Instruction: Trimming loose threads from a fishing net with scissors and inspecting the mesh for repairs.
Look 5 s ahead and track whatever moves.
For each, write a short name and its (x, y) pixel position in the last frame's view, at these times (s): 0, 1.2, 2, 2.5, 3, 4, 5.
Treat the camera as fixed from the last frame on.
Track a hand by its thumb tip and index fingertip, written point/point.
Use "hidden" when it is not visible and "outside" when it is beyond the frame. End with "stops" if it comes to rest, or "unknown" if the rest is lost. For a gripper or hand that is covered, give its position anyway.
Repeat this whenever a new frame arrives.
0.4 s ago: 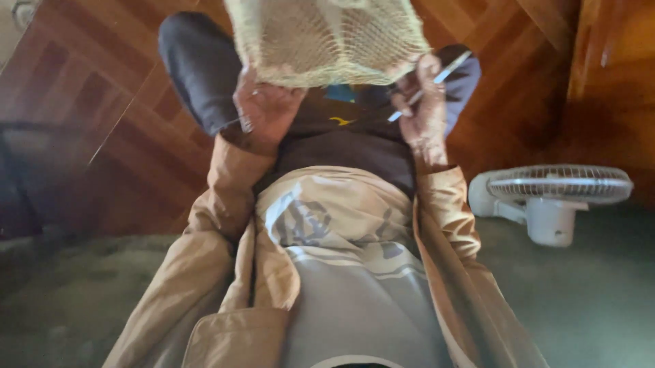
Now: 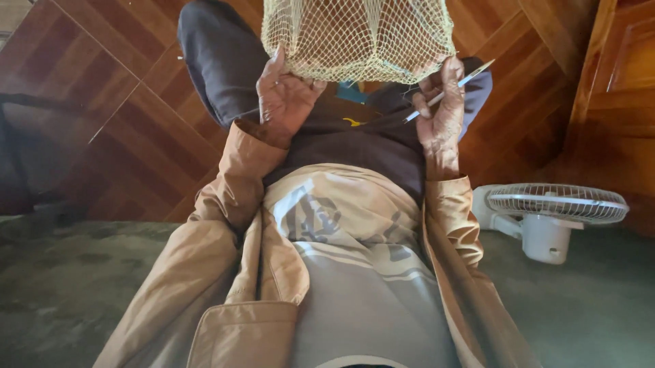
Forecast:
cream mesh fishing net: (358, 39) (356, 15) (352, 11) (352, 3) (353, 2) outside outside
thin light-blue netting needle: (448, 90) (450, 89) (446, 92) (446, 90) (445, 91) (422, 94) (443, 100)
left hand: (281, 56)/(286, 53) (276, 47)/(292, 44) (278, 52)/(289, 50) (282, 44)/(299, 41) (284, 50)/(298, 46) (343, 49)/(356, 51) (350, 28)/(361, 25)
right hand: (451, 62)/(453, 72) (450, 63)/(447, 74) (444, 64)/(440, 73) (442, 64)/(439, 71) (443, 62)/(440, 74) (411, 62)/(397, 63) (461, 74)/(439, 66)

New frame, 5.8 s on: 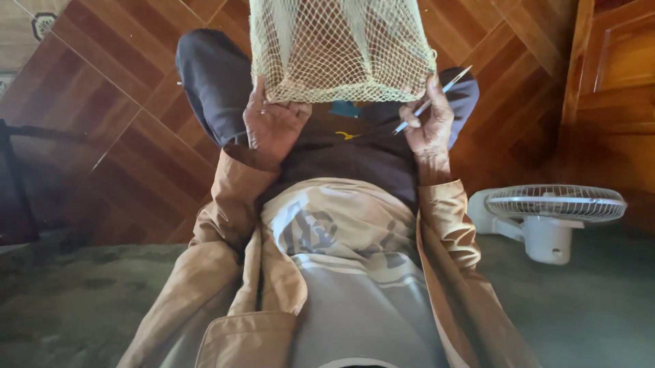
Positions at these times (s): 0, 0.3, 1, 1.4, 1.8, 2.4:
left hand: (263, 78)/(276, 83) (267, 75)/(276, 85) (272, 74)/(281, 99) (272, 74)/(280, 79) (267, 77)/(276, 70) (268, 74)/(277, 65)

